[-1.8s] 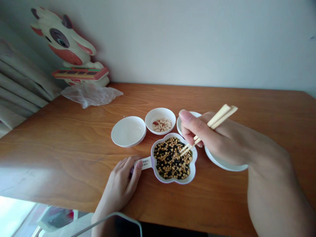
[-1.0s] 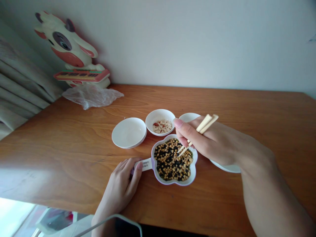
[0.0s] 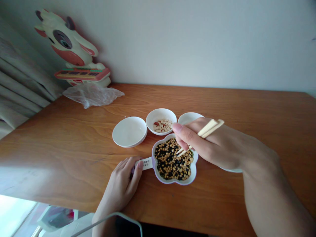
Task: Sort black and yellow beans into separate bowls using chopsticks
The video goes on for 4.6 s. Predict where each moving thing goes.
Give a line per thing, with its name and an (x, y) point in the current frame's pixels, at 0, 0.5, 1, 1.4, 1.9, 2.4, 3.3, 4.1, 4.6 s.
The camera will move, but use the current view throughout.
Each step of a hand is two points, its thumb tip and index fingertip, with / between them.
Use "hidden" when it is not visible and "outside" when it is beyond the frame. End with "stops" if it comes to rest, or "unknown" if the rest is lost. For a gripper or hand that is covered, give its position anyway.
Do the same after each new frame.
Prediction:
pair of wooden chopsticks: (197, 138) (195, 138) (212, 130) (244, 111) (239, 120) (202, 140) (199, 138) (193, 143) (203, 139)
right hand: (175, 129)/(189, 150) (174, 126)/(186, 148) (188, 115)/(200, 141) (227, 86)/(222, 117) (216, 97)/(217, 132) (180, 131)/(192, 152) (181, 125)/(194, 148) (172, 132)/(185, 154) (182, 125)/(196, 151)

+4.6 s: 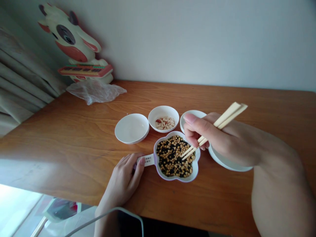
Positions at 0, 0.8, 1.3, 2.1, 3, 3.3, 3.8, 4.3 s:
pair of wooden chopsticks: (208, 135) (203, 136) (209, 133) (201, 135) (198, 137) (199, 136) (203, 136) (203, 136)
right hand: (187, 120)/(201, 147) (181, 126)/(195, 146) (186, 123)/(201, 147) (183, 122)/(195, 145) (179, 125)/(193, 149) (182, 124)/(194, 147) stops

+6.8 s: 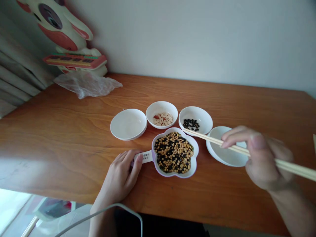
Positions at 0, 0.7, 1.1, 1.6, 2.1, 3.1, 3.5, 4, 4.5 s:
pair of wooden chopsticks: (239, 150) (233, 136) (236, 131) (248, 126) (239, 139) (239, 153) (239, 153) (239, 156) (241, 162)
right hand: (251, 140)/(227, 148) (208, 141)/(210, 143) (209, 142)/(208, 140) (216, 134)/(212, 144) (214, 146)/(225, 154) (206, 146)/(213, 154) (205, 144)/(213, 153) (202, 146)/(213, 154) (202, 151)/(216, 157)

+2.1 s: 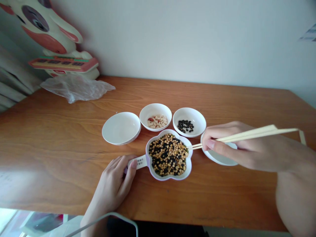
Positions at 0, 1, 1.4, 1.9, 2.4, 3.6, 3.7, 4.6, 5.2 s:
pair of wooden chopsticks: (230, 139) (230, 154) (230, 153) (230, 156) (232, 162) (230, 157) (230, 157) (242, 147) (237, 141)
right hand: (206, 147)/(218, 154) (198, 148)/(206, 155) (197, 145)/(206, 154) (195, 148)/(207, 155) (194, 153)/(209, 158) (197, 150)/(209, 155) (197, 149)/(207, 156) (261, 141)/(225, 151) (218, 125)/(205, 149)

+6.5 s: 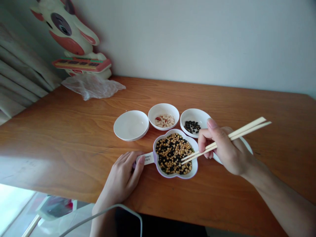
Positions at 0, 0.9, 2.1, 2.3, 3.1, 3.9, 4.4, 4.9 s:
pair of wooden chopsticks: (222, 141) (262, 120) (240, 125) (241, 126) (223, 144) (206, 164) stops
right hand: (213, 124)/(204, 155) (285, 83)/(238, 120) (224, 113)/(211, 133) (221, 116)/(208, 132) (195, 138)/(199, 155) (186, 156)/(178, 167) (187, 151)/(179, 168) (187, 152)/(180, 170)

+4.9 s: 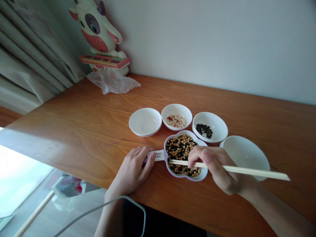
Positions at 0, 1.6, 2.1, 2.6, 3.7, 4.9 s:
pair of wooden chopsticks: (223, 169) hidden (252, 144) (241, 159) (262, 163) (282, 134)

